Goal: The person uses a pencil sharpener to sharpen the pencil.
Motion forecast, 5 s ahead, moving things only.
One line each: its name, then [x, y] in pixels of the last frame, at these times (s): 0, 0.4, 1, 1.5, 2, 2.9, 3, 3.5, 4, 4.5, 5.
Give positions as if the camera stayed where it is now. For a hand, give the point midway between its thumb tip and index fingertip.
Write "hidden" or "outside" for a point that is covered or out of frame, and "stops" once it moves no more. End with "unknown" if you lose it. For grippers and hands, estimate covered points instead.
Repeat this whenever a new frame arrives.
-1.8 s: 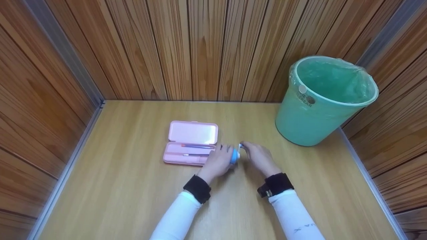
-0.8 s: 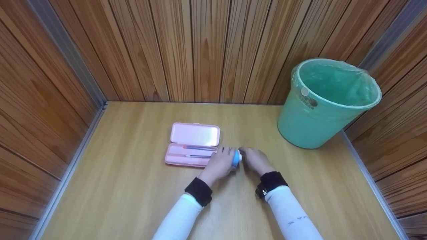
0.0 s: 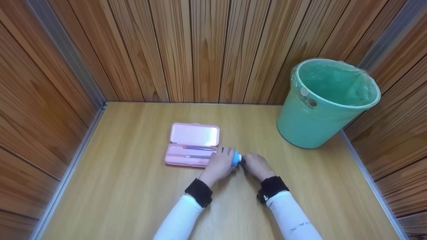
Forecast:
right hand: [246, 162] [245, 166] [243, 169] [243, 173] [246, 167] [247, 152] [247, 150] [245, 148] [244, 155] [245, 165] [243, 171]

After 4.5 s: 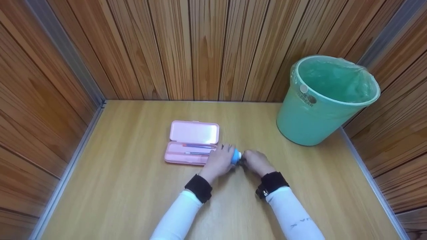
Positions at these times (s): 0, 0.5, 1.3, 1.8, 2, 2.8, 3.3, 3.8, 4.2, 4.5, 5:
right hand: [245, 163] [243, 169] [246, 161] [245, 148] [245, 146] [245, 146] [247, 159] [245, 162] [244, 164] [244, 163] [237, 144]

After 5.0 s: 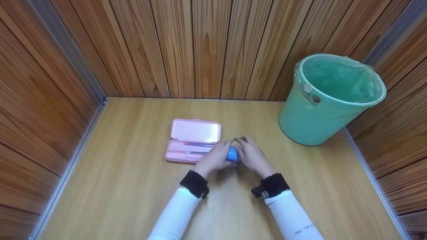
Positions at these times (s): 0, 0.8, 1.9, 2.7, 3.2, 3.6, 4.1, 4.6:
dark pencil with white eraser: [203, 153] [204, 153] [203, 152] [172, 144] [151, 139] [175, 138] [188, 139] [192, 147]
left hand: [237, 152] [218, 153] [216, 154] unknown
right hand: [238, 144] [221, 154] [221, 153] [226, 151] stops

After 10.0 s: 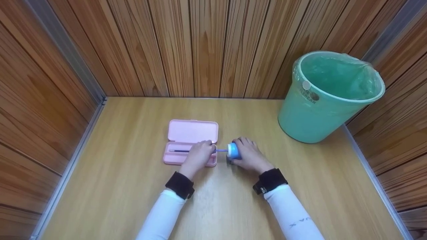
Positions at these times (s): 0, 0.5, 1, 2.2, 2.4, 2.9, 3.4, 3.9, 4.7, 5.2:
left hand: [216, 151] [217, 151] [218, 152] [222, 153] [223, 152] [223, 153] [224, 152] [222, 155] [228, 152] [241, 153]
right hand: [235, 152] [234, 152] [233, 152] [234, 152] [233, 151] [233, 152] [233, 153] [233, 155] [242, 155] [252, 172]

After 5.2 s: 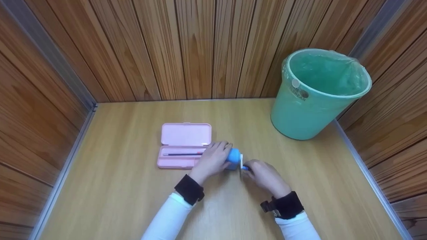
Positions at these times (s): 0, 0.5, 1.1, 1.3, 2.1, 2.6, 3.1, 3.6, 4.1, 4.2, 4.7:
right hand: [246, 171] [245, 170] [246, 169] [246, 167] [249, 163] [249, 158] [249, 154] [247, 145] stops

